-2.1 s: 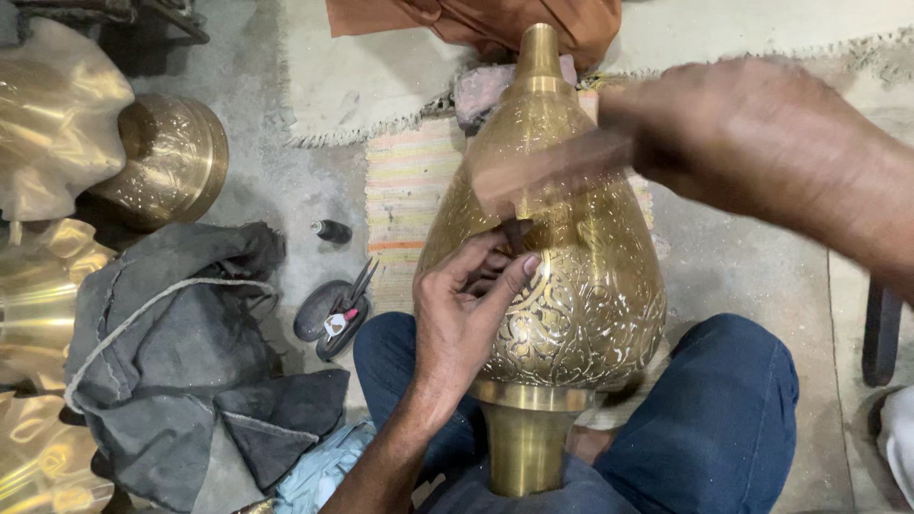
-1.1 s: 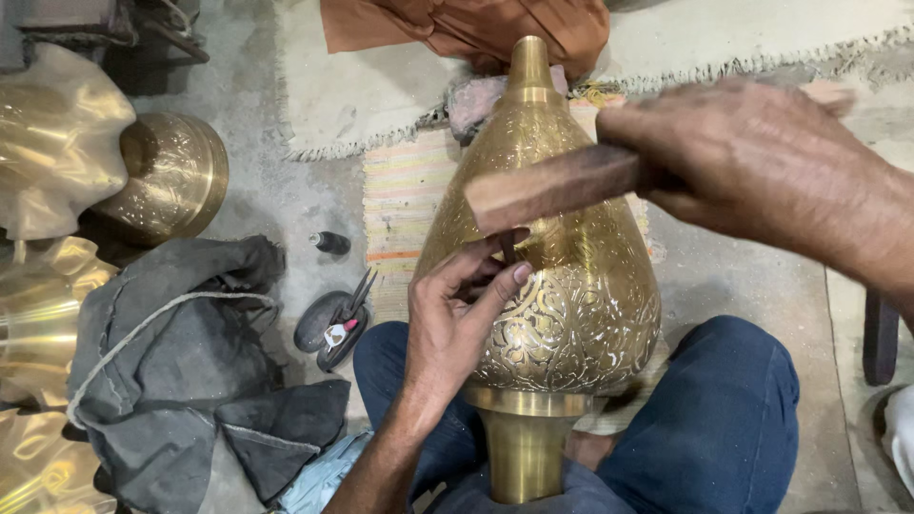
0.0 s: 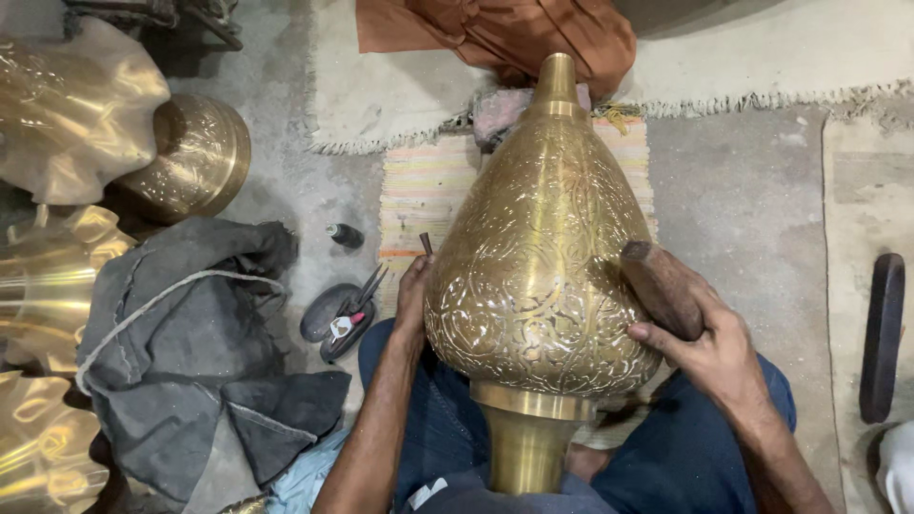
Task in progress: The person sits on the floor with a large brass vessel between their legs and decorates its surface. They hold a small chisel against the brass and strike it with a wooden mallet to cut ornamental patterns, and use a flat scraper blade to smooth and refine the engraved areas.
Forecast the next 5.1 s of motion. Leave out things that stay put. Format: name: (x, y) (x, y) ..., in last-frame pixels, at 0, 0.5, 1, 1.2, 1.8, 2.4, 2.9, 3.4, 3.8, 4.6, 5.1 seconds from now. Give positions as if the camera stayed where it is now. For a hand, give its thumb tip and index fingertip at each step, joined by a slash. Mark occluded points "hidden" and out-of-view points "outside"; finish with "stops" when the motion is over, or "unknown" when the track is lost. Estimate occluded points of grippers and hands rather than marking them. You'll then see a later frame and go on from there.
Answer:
small metal chisel: (427, 247) (430, 215) (425, 213) (427, 208) (441, 201) (467, 210) (572, 227) (578, 225) stops
wooden mallet stick: (663, 291) (679, 327) (651, 286) (660, 286) (668, 302) (671, 298) (686, 242) (708, 146) (710, 172) (721, 121) (679, 181)
left hand: (433, 248)/(448, 248) (435, 223)/(424, 222) (434, 220)/(436, 225) (435, 222)/(433, 227) (445, 214)/(438, 212) (468, 222)/(457, 209) (585, 257)/(572, 235) (587, 258)/(576, 234) (585, 259)/(574, 233) (596, 259)/(581, 228) (593, 257)/(577, 244)
right hand: (635, 331)/(664, 264) (643, 322)/(639, 302) (620, 334)/(659, 260) (626, 331)/(658, 257) (630, 333)/(645, 274) (634, 325)/(648, 262) (666, 290)/(678, 254) (717, 179)/(720, 137) (708, 187)/(725, 151) (720, 195)/(740, 164) (700, 202)/(712, 170)

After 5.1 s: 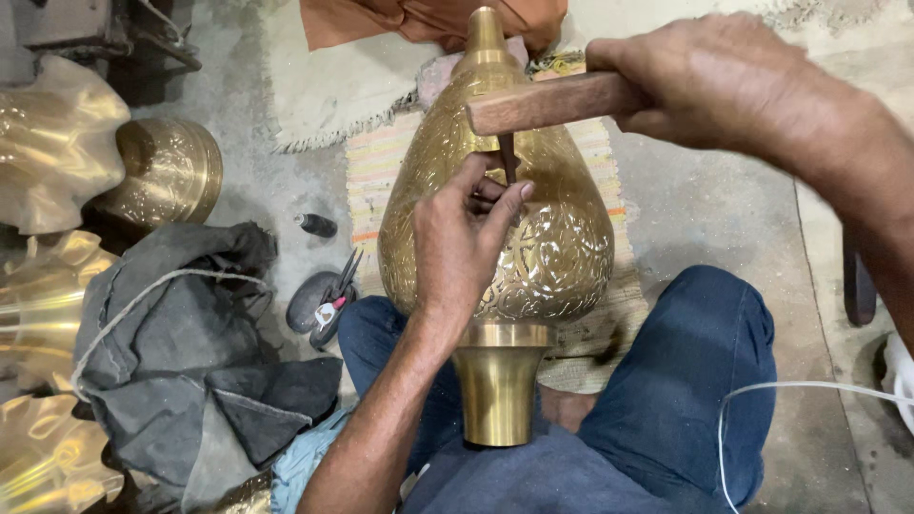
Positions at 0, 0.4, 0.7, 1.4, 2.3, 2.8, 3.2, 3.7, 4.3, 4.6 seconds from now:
small metal chisel: (508, 157) (506, 154) (507, 155) (508, 153) (387, 199) hidden hidden hidden hidden (308, 394)
wooden mallet stick: (593, 97) (613, 34) (595, 97) (610, 39) (611, 127) hidden hidden hidden hidden hidden
left hand: (522, 186)/(508, 178) (520, 187)/(507, 163) (522, 189)/(509, 168) (521, 189)/(507, 163) (424, 198)/(417, 196) (400, 239)/(384, 228) (404, 182)/(434, 196) (327, 322)/(326, 310) (378, 416)/(371, 378) (342, 366)/(306, 376)
right hand: (615, 113)/(621, 79) (621, 101)/(622, 64) (634, 108)/(626, 71) (618, 105)/(619, 53) (632, 165)/(640, 126) (562, 216)/(567, 197) (566, 229)/(570, 203) (559, 230)/(563, 190) (558, 246)/(554, 227) (595, 224)/(615, 185)

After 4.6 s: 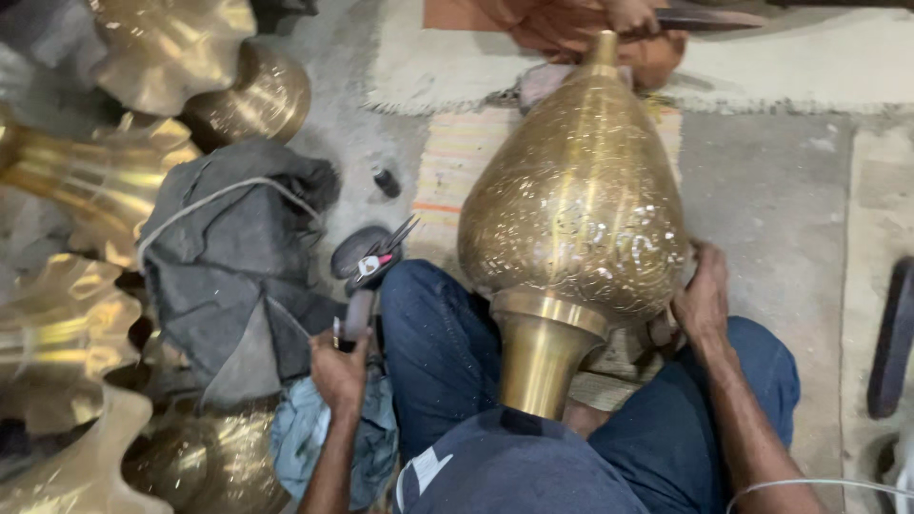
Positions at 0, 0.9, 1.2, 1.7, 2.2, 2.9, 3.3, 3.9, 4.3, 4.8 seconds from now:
small metal chisel: (337, 333) (544, 220) (546, 225) hidden hidden hidden hidden hidden hidden hidden
flat grey sharpening stone: (357, 314) (577, 221) (571, 220) (569, 223) (568, 224) (572, 225) stops
left hand: (376, 316)/(339, 316) (540, 235)/(545, 204) (539, 229)/(547, 219) (531, 280)/(548, 229) (531, 280)/(547, 226) (539, 268)/(552, 225) (543, 277)/(567, 223) (538, 275)/(555, 224) (542, 261)/(556, 214) (541, 265)/(561, 216)
right hand: (661, 247)/(689, 216) (550, 269)/(611, 171) (536, 265)/(599, 170) (544, 269)/(594, 174) (534, 277)/(594, 176) (541, 279)/(596, 179) (552, 277)/(606, 171) (549, 272)/(601, 173) (538, 275)/(601, 172) (546, 274)/(601, 175)

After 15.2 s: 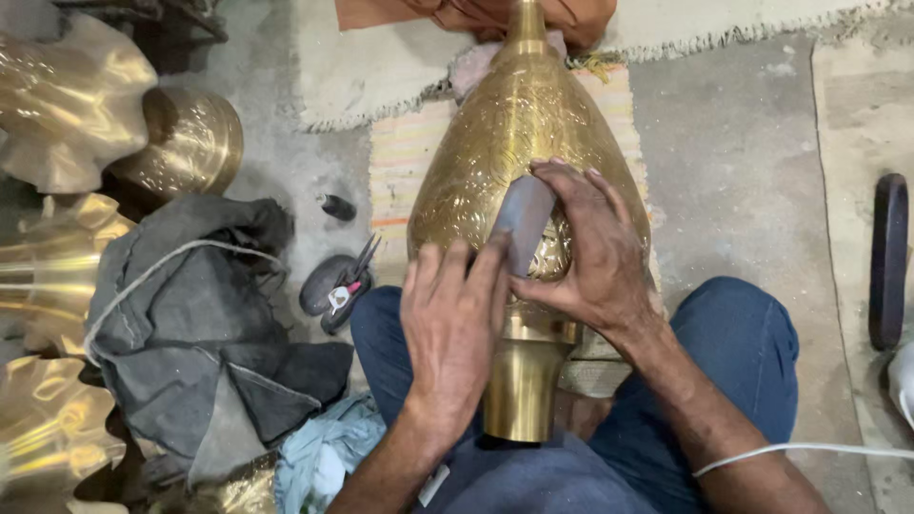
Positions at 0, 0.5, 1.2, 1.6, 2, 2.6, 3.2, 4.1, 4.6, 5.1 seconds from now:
left hand: (496, 287)/(492, 246) (493, 282)/(492, 244) (494, 283)/(490, 241) (494, 280)/(492, 240) (494, 281)/(491, 242) (493, 280)/(491, 238) (493, 276)/(489, 234) (500, 271)/(496, 233) (492, 276)/(488, 239) (496, 269)/(491, 228)

